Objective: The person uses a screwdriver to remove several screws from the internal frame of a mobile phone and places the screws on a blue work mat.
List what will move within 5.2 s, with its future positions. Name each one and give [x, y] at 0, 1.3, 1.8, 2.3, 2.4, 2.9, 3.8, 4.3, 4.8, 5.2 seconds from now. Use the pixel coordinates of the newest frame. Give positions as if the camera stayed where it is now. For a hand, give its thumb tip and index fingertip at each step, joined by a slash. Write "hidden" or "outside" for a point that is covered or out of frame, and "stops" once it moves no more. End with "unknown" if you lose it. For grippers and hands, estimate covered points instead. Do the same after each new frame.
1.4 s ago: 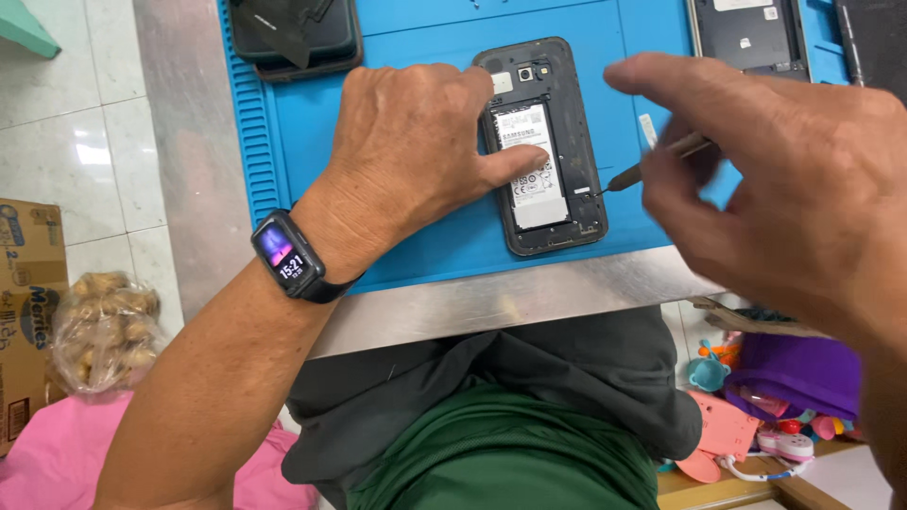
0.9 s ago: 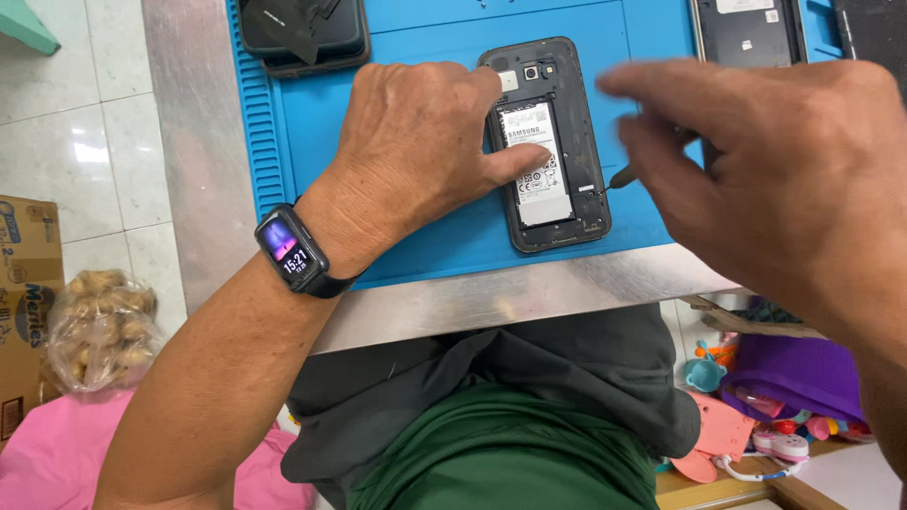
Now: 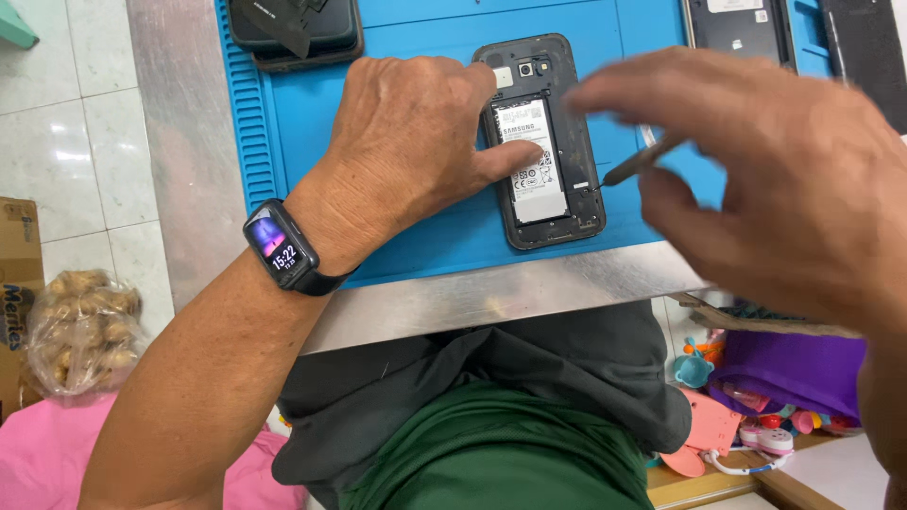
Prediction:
small precision screwdriver: [652, 153] [706, 15] outside outside [816, 5] [706, 205] [676, 180] [656, 188] [620, 212] [652, 215]
left hand: [530, 151]/[460, 115] [510, 105]/[484, 65] outside outside outside [556, 157]/[490, 137] [548, 155]/[488, 137] [549, 157]/[493, 132] [553, 146]/[486, 133] [543, 161]/[501, 140]
right hand: [668, 162]/[576, 96] outside/[683, 6] unknown

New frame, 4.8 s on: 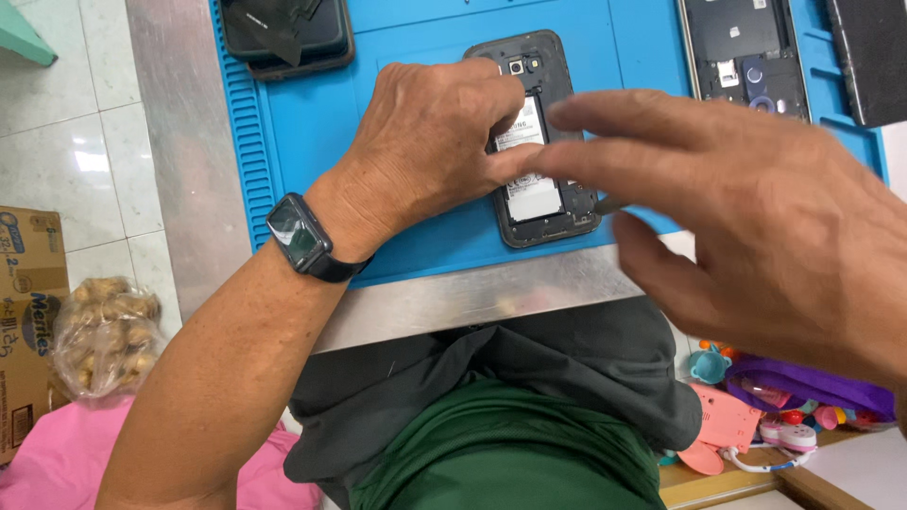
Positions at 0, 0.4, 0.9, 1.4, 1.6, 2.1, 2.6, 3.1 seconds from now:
small precision screwdriver: [612, 203] [647, 205] hidden hidden hidden [665, 182] [719, 154] [731, 44]
left hand: [549, 139]/[481, 128] [540, 155]/[496, 134] [543, 158]/[521, 140] [566, 197]/[565, 164] [574, 210]/[585, 187] [571, 224]/[584, 194] [574, 204]/[583, 167] [527, 43]/[520, 46]
right hand: [605, 205]/[536, 155] [620, 166]/[587, 130] [639, 198]/[549, 140] [654, 190]/[562, 153] [636, 187]/[574, 138] [625, 174]/[593, 126] [698, 110]/[657, 80] outside

